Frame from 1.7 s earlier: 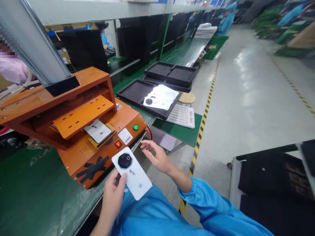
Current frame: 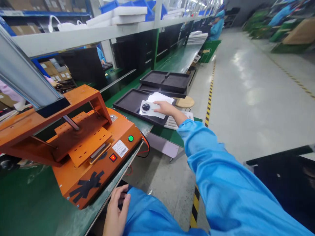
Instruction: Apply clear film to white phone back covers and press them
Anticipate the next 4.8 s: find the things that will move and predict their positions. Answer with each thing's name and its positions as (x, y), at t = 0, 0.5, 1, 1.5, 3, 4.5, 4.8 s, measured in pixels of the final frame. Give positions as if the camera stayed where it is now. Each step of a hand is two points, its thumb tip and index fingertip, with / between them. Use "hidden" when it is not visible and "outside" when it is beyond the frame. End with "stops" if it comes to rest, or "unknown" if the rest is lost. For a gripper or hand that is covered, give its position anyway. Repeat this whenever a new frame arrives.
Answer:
left hand: (127, 194)/(127, 187) (130, 201)/(132, 201) (132, 201)/(134, 202) (132, 203)/(134, 204) (128, 204)/(132, 205) outside outside
right hand: (154, 111)/(152, 105) (151, 117)/(156, 106) (153, 115)/(155, 103) (156, 109)/(159, 101) (145, 109)/(145, 103) unknown

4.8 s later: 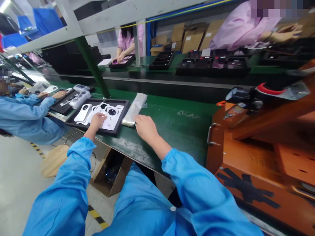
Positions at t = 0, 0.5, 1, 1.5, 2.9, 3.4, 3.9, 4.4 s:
white phone back cover: (110, 118) (119, 133) (151, 145) stops
clear film backing strip: hidden (137, 119) (193, 143) (189, 150) (175, 145) stops
small clear film piece: hidden hidden hidden hidden (167, 154) (156, 147) (154, 137) (154, 138)
left hand: (106, 115)/(104, 116) (115, 129)/(114, 125) (148, 143)/(147, 136) (178, 164)/(182, 160) (164, 155)/(164, 156) (150, 143)/(151, 147) (150, 155)/(149, 146) (150, 155)/(149, 146)
right hand: (137, 125)/(134, 122) (145, 122)/(143, 124) (192, 176)/(186, 165) (195, 182)/(190, 171) (173, 158)/(170, 156) (156, 145)/(160, 151) (156, 136)/(160, 141) (159, 136)/(160, 141)

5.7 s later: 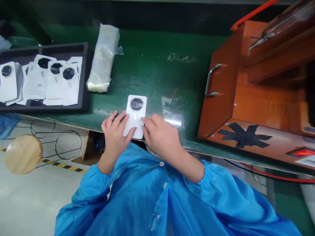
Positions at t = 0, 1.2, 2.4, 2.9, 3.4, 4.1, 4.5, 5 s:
white phone back cover: hidden hidden hidden (272, 168) (225, 175) (237, 171) (250, 178) (268, 188)
white phone back cover: (135, 117) outside outside outside outside outside outside outside
left hand: (134, 126)/(130, 116) outside outside (300, 154)/(263, 148) (250, 164)/(218, 160) (235, 166)/(216, 169) (226, 152)/(214, 157) (233, 157)/(219, 158)

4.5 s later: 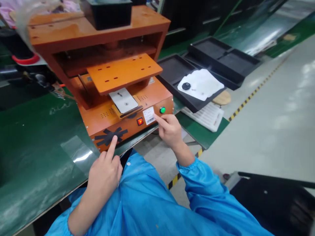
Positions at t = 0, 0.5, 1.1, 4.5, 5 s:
left hand: (116, 158)/(115, 167) (121, 158)/(115, 167) (139, 164)/(140, 169) unknown
right hand: (163, 121)/(154, 116) (169, 116)/(160, 108) (167, 161)/(159, 154) (165, 136)/(166, 136) (161, 140)/(162, 140)

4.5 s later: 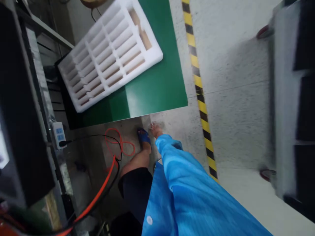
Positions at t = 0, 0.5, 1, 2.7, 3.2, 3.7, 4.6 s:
right hand: (145, 130)/(147, 126) (148, 134)/(150, 130) (165, 198)/(159, 171) outside outside outside outside

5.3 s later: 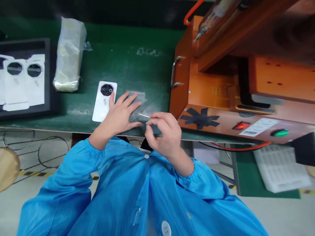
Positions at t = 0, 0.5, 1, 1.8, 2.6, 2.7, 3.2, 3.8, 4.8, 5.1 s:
white phone back cover: (104, 102) (104, 102) (104, 102) (108, 110) (107, 110) (107, 110) (107, 110) (115, 126) (277, 77) (257, 77)
clear film backing strip: (139, 110) (135, 105) stops
small clear film piece: hidden (137, 118) (116, 116) (105, 98) (105, 98) (105, 98) (106, 99) hidden hidden hidden
left hand: (141, 121)/(142, 104) (133, 121)/(133, 118) (109, 112)/(112, 114) (112, 127)/(108, 117) (112, 127)/(108, 116) (112, 127)/(109, 115) (112, 126)/(108, 116) (115, 106)/(119, 102) (312, 9)/(310, 16) unknown
right hand: (148, 122)/(144, 122) (142, 119)/(139, 119) (115, 109)/(123, 114) (106, 94)/(110, 99) (108, 95)/(111, 98) (108, 95)/(111, 99) (110, 95)/(111, 93) (121, 145)/(119, 138) (293, 102)/(271, 90) (278, 92)/(262, 83)

